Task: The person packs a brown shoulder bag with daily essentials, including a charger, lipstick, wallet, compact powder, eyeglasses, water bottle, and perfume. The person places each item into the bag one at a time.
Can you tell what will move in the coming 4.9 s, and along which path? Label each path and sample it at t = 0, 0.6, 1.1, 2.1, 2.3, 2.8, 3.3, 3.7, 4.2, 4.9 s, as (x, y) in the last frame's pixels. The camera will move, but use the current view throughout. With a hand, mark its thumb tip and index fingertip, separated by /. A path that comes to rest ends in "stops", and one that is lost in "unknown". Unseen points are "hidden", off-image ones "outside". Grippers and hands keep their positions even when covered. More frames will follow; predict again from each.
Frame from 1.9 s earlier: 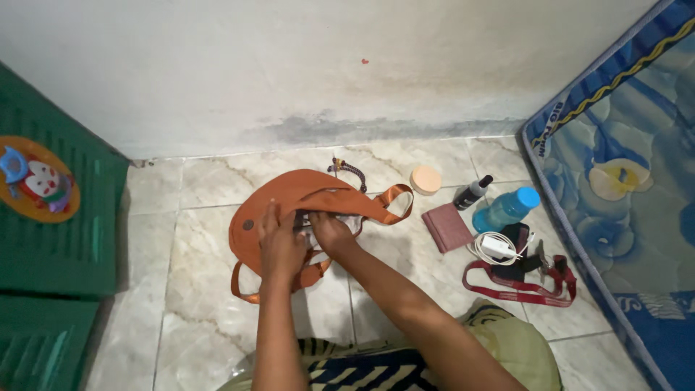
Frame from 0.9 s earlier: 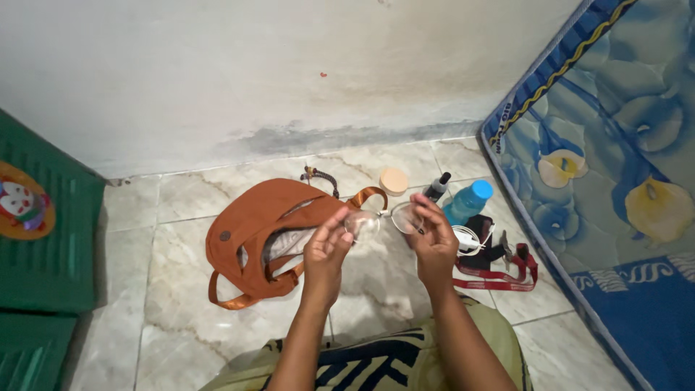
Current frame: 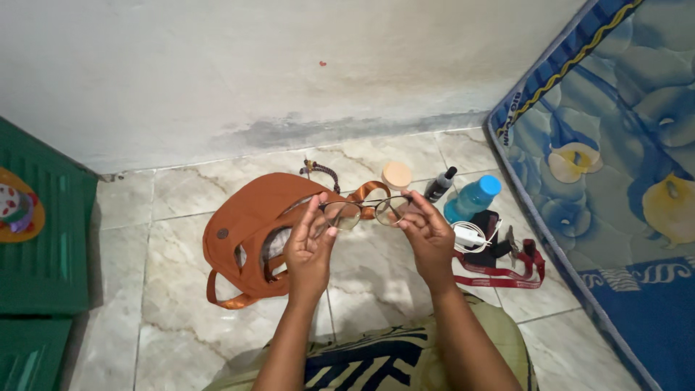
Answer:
thin-framed eyeglasses: (367, 212) (370, 213) (370, 213) (369, 219) (369, 220) (356, 224) (365, 226) (367, 219) (365, 211) (371, 216)
left hand: (336, 230)/(317, 197) (338, 231)/(319, 197) (336, 231)/(319, 196) (332, 230)/(329, 211) (335, 232)/(330, 212) (327, 228)/(320, 210) (328, 229)/(325, 226) (326, 231)/(326, 229) (334, 239)/(333, 244) (328, 238)/(325, 254)
right hand: (402, 222)/(413, 192) (407, 222)/(415, 193) (406, 223)/(415, 194) (406, 221)/(404, 223) (406, 221)/(405, 223) (384, 233)/(387, 226) (406, 219)/(408, 220) (413, 221)/(417, 216) (412, 222)/(419, 224) (417, 229)/(422, 231)

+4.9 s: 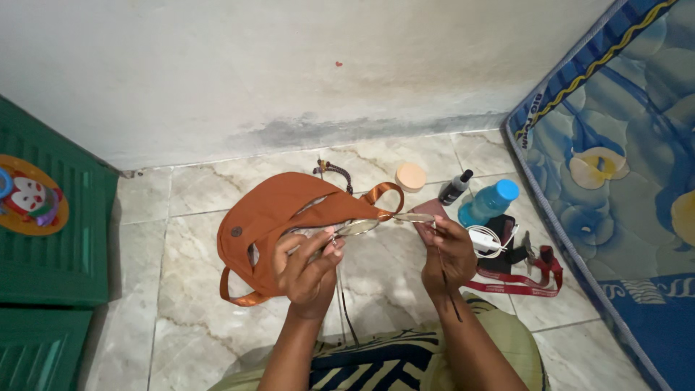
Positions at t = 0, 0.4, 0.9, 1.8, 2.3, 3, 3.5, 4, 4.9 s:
thin-framed eyeglasses: (383, 219) (382, 219) (382, 217) (376, 207) (379, 210) (375, 223) (378, 237) (391, 200) (424, 162)
left hand: (340, 241)/(336, 257) (335, 235)/(331, 252) (337, 235)/(330, 250) (327, 234)/(331, 225) (343, 238)/(344, 231) (340, 229)/(328, 200) (360, 245)/(353, 238) (321, 221)/(329, 213) (305, 236)/(300, 232)
right hand: (430, 234)/(435, 237) (428, 235)/(433, 238) (426, 234)/(438, 235) (429, 225)/(426, 206) (413, 228)/(409, 218) (409, 223)/(409, 207) (402, 226)/(401, 216) (415, 210)/(412, 203) (418, 171)/(441, 169)

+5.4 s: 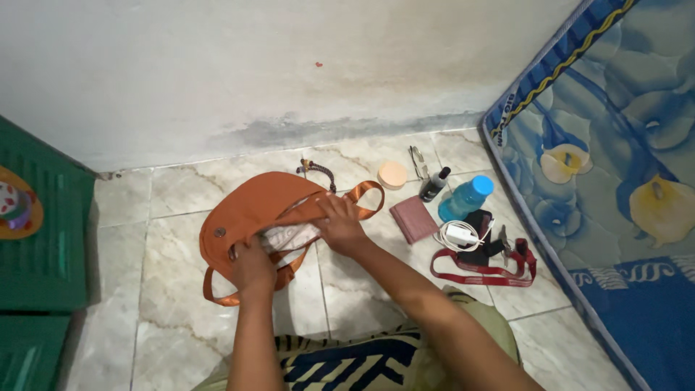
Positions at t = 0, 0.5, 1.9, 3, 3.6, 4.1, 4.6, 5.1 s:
brown shoulder bag: (268, 223) (287, 204) (270, 180) (285, 205) (282, 215) stops
blue water bottle: (465, 200) (465, 200) (465, 200) (474, 200) (473, 190) (390, 224) (373, 224) (367, 222)
left hand: (273, 257)/(256, 242) (244, 235)/(230, 207) (240, 232)/(224, 213) (292, 236)/(288, 228) (311, 225)/(308, 219) (342, 235)/(338, 206) (345, 248)/(320, 206) (341, 249)/(312, 199)
right hand: (321, 233)/(315, 222) (369, 201)/(355, 183) (348, 185)/(331, 163) (472, 195)/(504, 171) (477, 195)/(509, 174) (419, 235)/(447, 197) (414, 229)/(430, 190) (413, 229)/(418, 193)

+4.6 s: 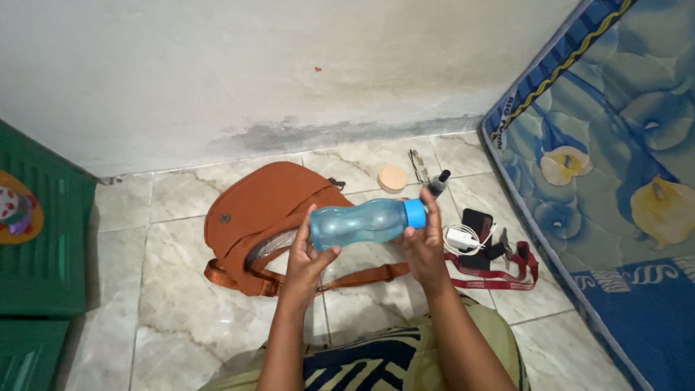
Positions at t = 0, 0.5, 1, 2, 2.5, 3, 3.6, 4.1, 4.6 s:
left hand: (340, 248)/(314, 206) (336, 249)/(306, 199) (335, 249)/(305, 200) (338, 250)/(308, 200) (346, 255)/(320, 208) (341, 243)/(325, 213) (335, 237)/(327, 217) (344, 248)/(323, 211) (350, 256)/(324, 208)
right hand: (408, 228)/(423, 190) (407, 228)/(411, 193) (407, 234)/(416, 194) (408, 234)/(419, 194) (422, 229)/(421, 198) (438, 221)/(417, 199) (434, 219)/(413, 201) (427, 215)/(417, 193) (422, 215)/(420, 181)

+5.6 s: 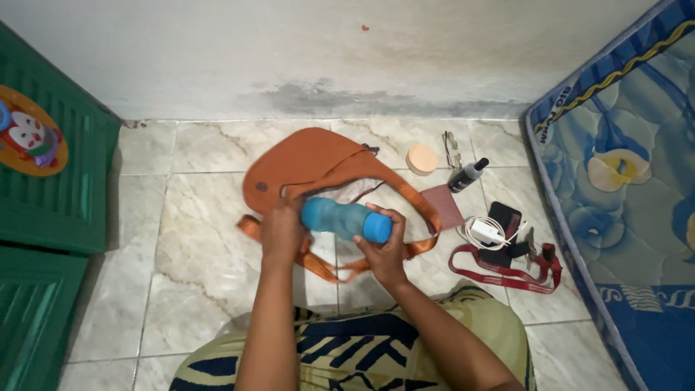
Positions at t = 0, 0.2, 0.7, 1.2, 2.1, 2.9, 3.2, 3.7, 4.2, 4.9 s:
brown shoulder bag: (304, 179) (320, 189) (331, 192) (326, 188) (308, 192) (321, 196) (320, 197) (323, 197) (326, 192) (328, 191)
blue water bottle: (345, 219) (362, 217) (353, 222) (321, 218) (276, 195) (288, 196) (292, 197) (278, 188) (264, 181) (285, 190)
pink wallet: (439, 207) (439, 207) (439, 207) (439, 207) (439, 207) (439, 207) (439, 207) (439, 207) (439, 207) (460, 180)
left hand: (302, 227)/(301, 207) (330, 231)/(331, 203) (339, 235)/(348, 205) (316, 221)/(323, 193) (275, 198)/(269, 175) (305, 212)/(279, 180) (301, 206)/(285, 176) (294, 206)/(285, 173) (320, 198)/(310, 164) (338, 194)/(335, 185)
right hand: (355, 237)/(379, 213) (365, 233)/(391, 211) (336, 232)/(359, 213) (319, 232)/(322, 205) (355, 181)/(352, 176) (360, 174)/(347, 166) (354, 173)/(344, 165) (357, 196)/(342, 192) (446, 210)/(459, 197) (463, 188)/(480, 171)

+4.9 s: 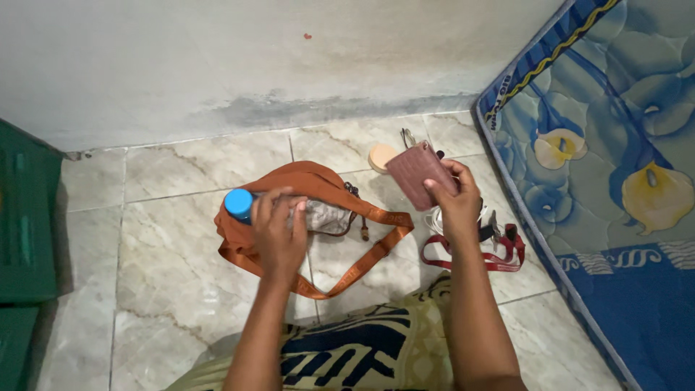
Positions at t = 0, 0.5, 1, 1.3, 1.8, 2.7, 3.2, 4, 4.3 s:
pink wallet: (421, 176) (371, 209) (359, 192) (358, 192) (358, 192) (361, 219) (359, 227) (353, 195) (350, 195)
left hand: (304, 206)/(299, 197) (347, 225)/(348, 208) (332, 218)/(336, 196) (332, 218)/(336, 196) (331, 218)/(338, 198) (332, 221)/(327, 206) (326, 220)/(323, 216) (328, 221)/(316, 195) (325, 220)/(313, 195)
right hand: (426, 183)/(440, 165) (389, 209)/(397, 186) (384, 210)/(396, 169) (382, 210)/(395, 168) (382, 210)/(395, 167) (375, 227)/(393, 210) (376, 222)/(395, 222) (383, 219)/(383, 186) (380, 214)/(378, 186)

